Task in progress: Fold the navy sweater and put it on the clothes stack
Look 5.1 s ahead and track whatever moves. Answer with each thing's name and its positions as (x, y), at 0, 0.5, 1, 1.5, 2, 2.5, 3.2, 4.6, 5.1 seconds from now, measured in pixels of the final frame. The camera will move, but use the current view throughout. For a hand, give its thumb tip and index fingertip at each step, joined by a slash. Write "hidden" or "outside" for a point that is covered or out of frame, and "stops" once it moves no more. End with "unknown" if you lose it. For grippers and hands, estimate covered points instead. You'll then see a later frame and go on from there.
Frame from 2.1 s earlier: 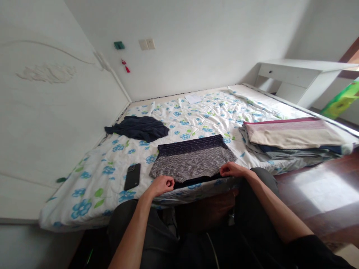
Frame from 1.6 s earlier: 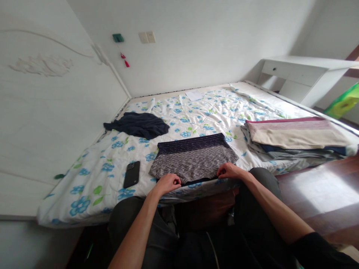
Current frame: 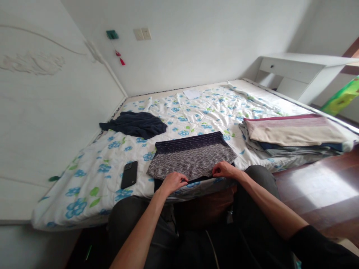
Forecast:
left hand: (187, 182)/(188, 182) (188, 181)/(189, 183) (186, 183)/(187, 185) (185, 183)/(186, 180) (184, 181)/(182, 184) (175, 151)/(170, 144) (173, 155)/(165, 146) stops
right hand: (215, 176)/(213, 176) (213, 175)/(212, 176) (216, 178)/(216, 179) (209, 177)/(207, 177) (207, 176)/(210, 179) (206, 175)/(208, 176) (167, 149)/(164, 144) (216, 135)/(218, 136) (215, 136)/(215, 129)

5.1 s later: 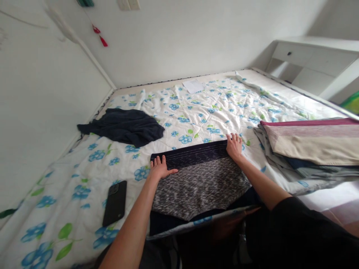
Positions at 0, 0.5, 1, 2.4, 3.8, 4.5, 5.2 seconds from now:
left hand: (177, 170)/(162, 156) (176, 171)/(163, 157) (177, 169)/(162, 156) (176, 167)/(164, 156) (158, 161)/(154, 154) (158, 159)/(153, 152) (158, 157)/(154, 151)
right hand: (226, 145)/(226, 135) (166, 165)/(162, 155) (205, 154)/(205, 144) (221, 150)/(223, 141) (179, 157)/(184, 155) (226, 140)/(229, 139) (228, 141)/(232, 143)

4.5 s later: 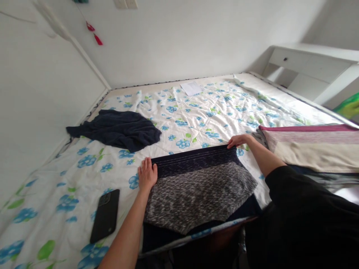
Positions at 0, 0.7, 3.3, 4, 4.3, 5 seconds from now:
left hand: (155, 164)/(150, 157) (155, 163)/(150, 156) (154, 257)/(135, 253) (174, 242)/(174, 239) (173, 240)/(174, 241) (181, 246)/(174, 244)
right hand: (226, 145)/(228, 144) (228, 146)/(232, 148) (256, 204)/(263, 203) (242, 220)/(240, 218) (241, 216)/(239, 217) (239, 209)/(243, 211)

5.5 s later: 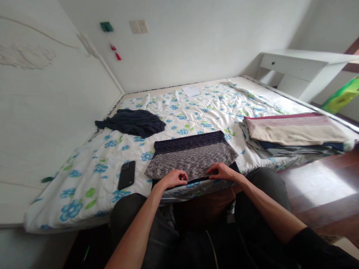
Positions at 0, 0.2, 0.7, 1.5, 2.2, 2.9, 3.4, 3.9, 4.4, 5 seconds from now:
left hand: (187, 184)/(187, 182) (185, 183)/(187, 182) (186, 181)/(184, 185) (186, 181)/(191, 179) (168, 149)/(162, 144) (165, 150)/(160, 146) stops
right hand: (209, 178)/(207, 176) (209, 176)/(208, 177) (207, 172)/(209, 178) (191, 172)/(189, 161) (190, 172)/(187, 160) (168, 149)/(168, 143) (178, 147)/(178, 141) (214, 136)/(213, 132) (219, 132)/(220, 132) (218, 142)/(224, 141)

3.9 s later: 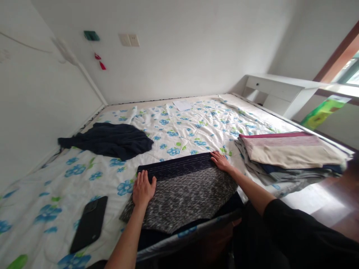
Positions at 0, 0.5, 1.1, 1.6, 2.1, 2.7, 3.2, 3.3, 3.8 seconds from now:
navy and grey knit sweater: (182, 192) (182, 193) (179, 190) (179, 190) (178, 189) (179, 188) (179, 187) (180, 185) (183, 181)
left hand: (153, 177)/(146, 170) (153, 177)/(146, 170) (153, 175)/(146, 169) (154, 175)/(147, 168) (154, 174)/(147, 168) (155, 174)/(148, 168) (155, 174)/(148, 169) (155, 175)/(148, 168) (167, 201)/(164, 188)
right hand: (212, 157)/(211, 152) (217, 152)/(218, 151) (217, 165)/(224, 164) (225, 179)/(227, 177) unknown

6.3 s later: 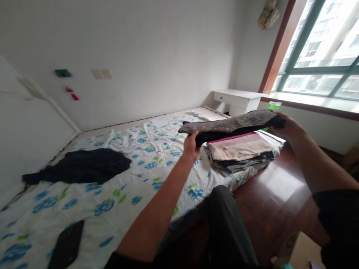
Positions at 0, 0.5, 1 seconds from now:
navy and grey knit sweater: (233, 125) (238, 151) (238, 151)
left hand: (199, 130)/(197, 130) (177, 198)/(174, 198) (113, 239)/(107, 240)
right hand: (283, 111)/(277, 119) (247, 167)/(249, 172) (179, 198)/(177, 198)

